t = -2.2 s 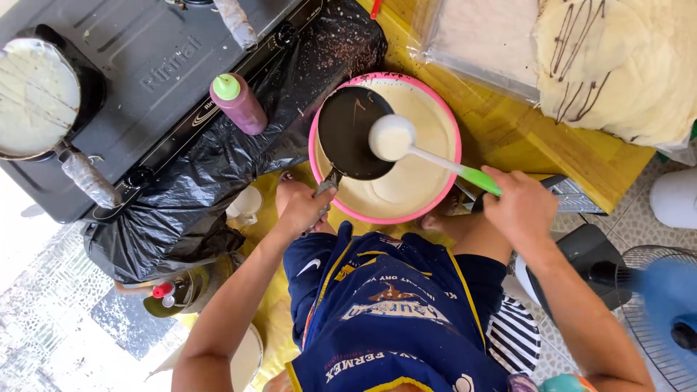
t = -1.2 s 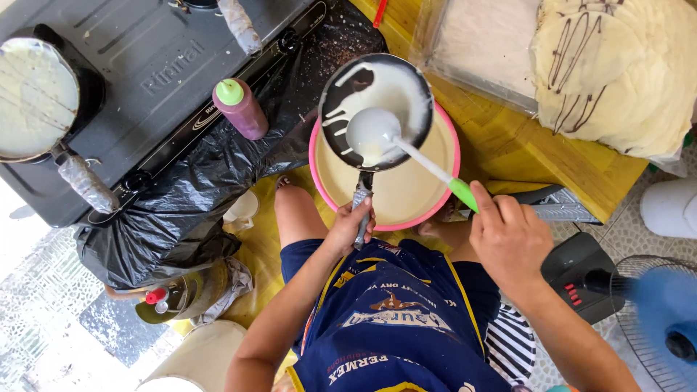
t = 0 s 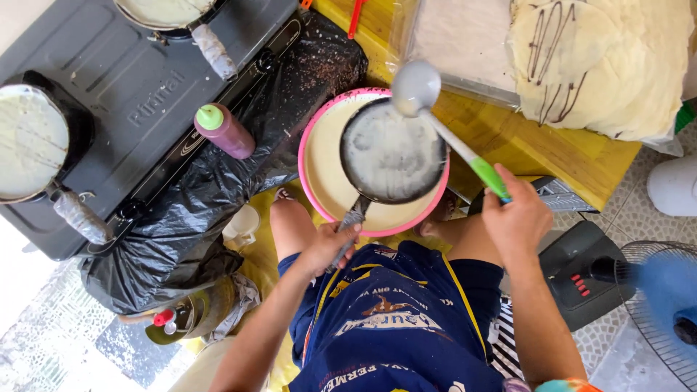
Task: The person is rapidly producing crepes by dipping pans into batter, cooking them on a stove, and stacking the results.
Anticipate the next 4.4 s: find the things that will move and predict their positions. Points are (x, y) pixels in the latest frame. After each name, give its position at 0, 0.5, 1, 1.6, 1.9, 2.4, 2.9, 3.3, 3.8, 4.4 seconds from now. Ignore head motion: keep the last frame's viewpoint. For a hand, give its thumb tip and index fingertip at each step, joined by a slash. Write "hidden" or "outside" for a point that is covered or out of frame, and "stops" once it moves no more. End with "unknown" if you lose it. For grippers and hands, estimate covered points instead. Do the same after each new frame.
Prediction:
small black frying pan with wrapped handle: (394, 150) (375, 156) (366, 158) (336, 152) (325, 124) outside outside stops
small black frying pan with wrapped handle: (169, 8) (169, 8) (169, 8) (169, 8) outside outside (590, 31) (572, 36) (403, 7) (116, 232)
white ladle with green handle: (446, 133) (437, 190) (425, 215) (433, 218) stops
thin crepe with chocolate stripes: (167, 8) (167, 8) (167, 8) (167, 8) outside outside (586, 36) (581, 53) (575, 70) (575, 70)
thin crepe with chocolate stripes: (393, 150) (376, 154) (367, 157) (337, 138) (322, 129) outside outside stops
left hand: (361, 224)/(356, 239) (318, 217)/(300, 220) (320, 215)/(307, 220) (320, 214)/(309, 225) (328, 196)/(326, 217) (218, 33)/(240, 52) (252, 87)/(302, 99) (330, 184)/(358, 200) (421, 161)/(400, 126) (218, 300)/(211, 304)
right hand: (490, 193)/(497, 167) (470, 221)/(460, 206) (438, 232)/(430, 215) (299, 74)/(298, 61) (193, 33)/(196, 41) (455, 75)/(433, 60) (540, 152)/(549, 151) (579, 139)/(602, 104) (413, 145)/(418, 152) (204, 157)/(215, 110)

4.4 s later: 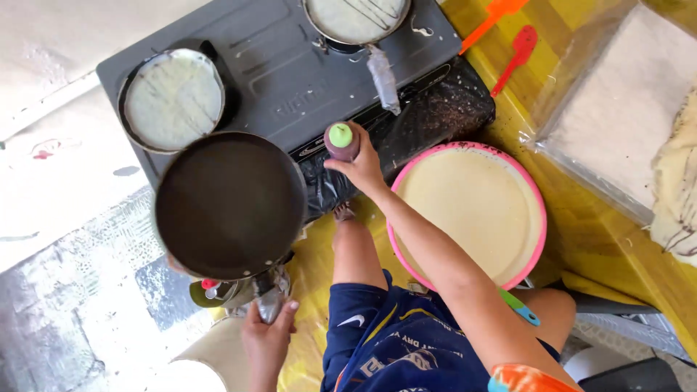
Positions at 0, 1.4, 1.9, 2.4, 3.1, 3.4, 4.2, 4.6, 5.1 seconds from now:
small black frying pan with wrapped handle: (230, 206) (313, 186) (334, 208) (433, 222) (458, 203) (440, 185) (497, 233) (505, 235) (521, 241)
white ladle with green handle: (514, 304) (514, 304) (517, 286) (521, 267) (517, 244) (528, 221) (533, 252) (554, 243) (577, 240)
squeeze bottle of chocolate sauce with green cap: (343, 143) (450, 161) (359, 140) stops
left hand: (294, 303)/(284, 303) (336, 289)/(327, 299) (346, 308)/(333, 316) (400, 289)/(372, 289) (422, 249)/(406, 261) (415, 238)/(400, 251) (461, 268)/(446, 286) (457, 292)/(437, 296) (463, 310)/(449, 310)
right hand: (325, 163)/(349, 123) (432, 171)/(456, 137) (413, 207)/(419, 189) (539, 273)/(539, 272) (571, 304)/(571, 278) (581, 288)/(580, 263) (575, 314)/(578, 289) (577, 307)/(595, 286) (611, 323)/(623, 304)

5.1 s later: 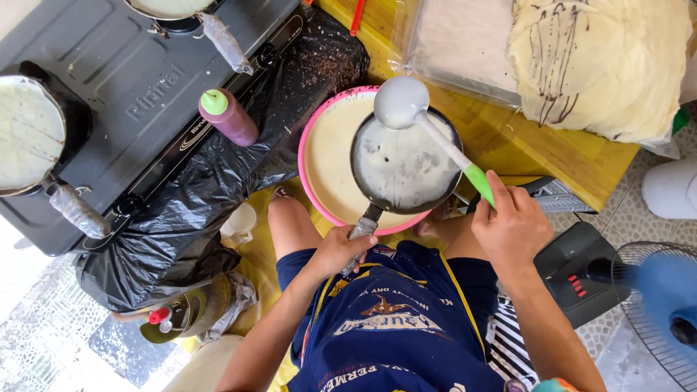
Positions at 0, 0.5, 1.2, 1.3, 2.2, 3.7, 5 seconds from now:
small black frying pan with wrapped handle: (406, 159) (393, 155) (372, 158) (371, 157) (374, 155) hidden (7, 138)
small black frying pan with wrapped handle: (17, 134) (17, 134) (17, 134) (17, 134) (17, 134) (576, 56) (170, 217)
white ladle with green handle: (438, 137) (436, 146) (425, 200) (421, 203) hidden (426, 225) (426, 225)
squeeze bottle of chocolate sauce with green cap: (229, 118) (229, 118) (229, 118) (229, 118) (229, 118) (229, 118) (245, 125)
thin crepe with chocolate stripes: (20, 133) (20, 133) (20, 133) (20, 133) (20, 133) (552, 116) (563, 75)
left hand: (377, 239)/(369, 245) (364, 234)/(356, 242) (305, 213)/(299, 211) (309, 211)/(302, 213) (338, 229)/(338, 231) (182, 257)/(223, 257) (233, 303)/(235, 321)
right hand: (490, 199)/(490, 178) (477, 198)/(486, 176) (451, 226)/(445, 214) (445, 229)/(438, 215) (91, 197)/(103, 207) (578, 154)/(604, 121) (241, 135)/(258, 96)

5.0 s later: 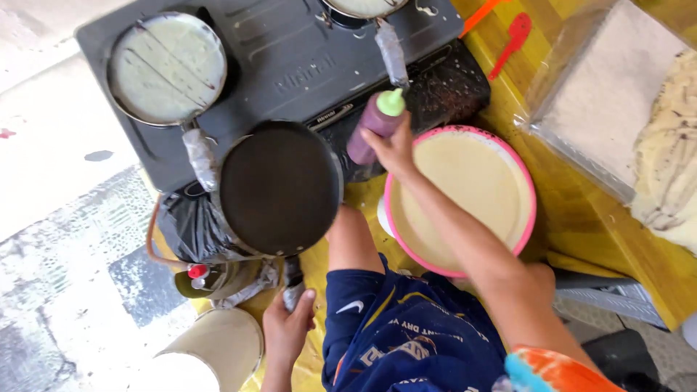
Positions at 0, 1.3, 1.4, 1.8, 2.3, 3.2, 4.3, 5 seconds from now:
small black frying pan with wrapped handle: (279, 188) (415, 178) (323, 162) (239, 196) (423, 204) (455, 180) (495, 206) (515, 209)
white ladle with green handle: (499, 279) (499, 279) (499, 279) (499, 279) (497, 254) (524, 217) (558, 224) (593, 235)
squeeze bottle of chocolate sauce with green cap: (376, 127) (541, 180) (467, 152) (337, 128) stops
left hand: (311, 291)/(307, 309) (392, 280)/(382, 285) (342, 280)/(335, 281) (300, 305)/(301, 308) (386, 273)/(364, 280) (414, 222)/(402, 239) (461, 233)/(445, 250) (459, 279)/(447, 283)
right hand: (366, 135)/(394, 104) (514, 181)/(541, 160) (444, 160)/(466, 131) (337, 152)/(361, 116) (504, 262)/(504, 265) (563, 269)/(564, 245) (579, 285)/(590, 259) (612, 302)/(622, 280)

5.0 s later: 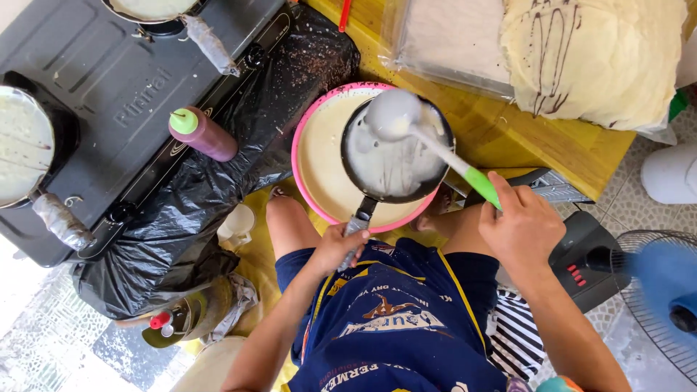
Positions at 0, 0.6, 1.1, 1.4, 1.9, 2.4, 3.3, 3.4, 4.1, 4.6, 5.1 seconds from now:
small black frying pan with wrapped handle: (155, 7) (155, 7) (155, 7) (155, 7) (155, 7) (155, 7) outside outside (587, 29) (573, 43) outside
small black frying pan with wrapped handle: (396, 148) (413, 149) (392, 146) (363, 149) (365, 145) (357, 136) outside outside outside stops
white ladle with green handle: (438, 148) (417, 129) (406, 131) (451, 126) (423, 193) (416, 214) (426, 216) stops
thin crepe with chocolate stripes: (155, 7) (155, 7) (155, 7) (155, 7) (155, 7) (155, 7) outside outside hidden hidden (560, 71)
left hand: (370, 233)/(365, 241) (376, 239)/(373, 249) (361, 231)/(356, 242) (337, 228)/(321, 230) (301, 210)/(299, 212) (329, 209)/(313, 220) (230, 47)/(242, 66) (212, 30)/(228, 48) (324, 183)/(352, 201) (353, 191)/(369, 207) (393, 182)/(394, 182)
right hand: (497, 200)/(494, 178) (478, 186)/(473, 163) (470, 184)/(465, 164) (485, 183)/(495, 160) (455, 220)/(443, 201) (422, 220)/(416, 207) outside (374, 22)/(347, 16) (565, 148)/(598, 115) (572, 153)/(600, 110) (551, 105)/(584, 60)

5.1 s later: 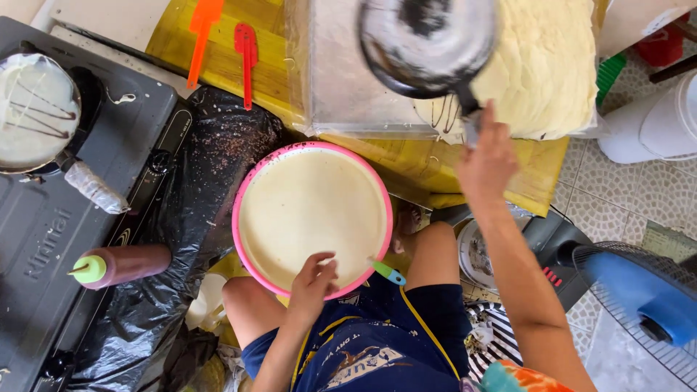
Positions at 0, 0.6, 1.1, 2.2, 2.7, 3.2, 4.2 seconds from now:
small black frying pan with wrapped handle: (427, 35) (75, 288) (120, 344) (166, 299) (194, 253) (217, 218) (525, 365)
squeeze bottle of chocolate sauce with green cap: (123, 265) (160, 269) (194, 272) (257, 249) (136, 248) stops
small red spatula: (246, 61) (246, 61) (246, 61) (246, 61) (246, 61) (271, 74) outside
left hand: (333, 263)/(337, 257) (203, 358)/(205, 353) outside (239, 378)/outside unknown
right hand: (472, 144)/(487, 104) (223, 280)/(227, 266) (183, 301)/(193, 243) (243, 270)/(252, 209) (198, 217)/(196, 206) (262, 83)/(283, 56) outside

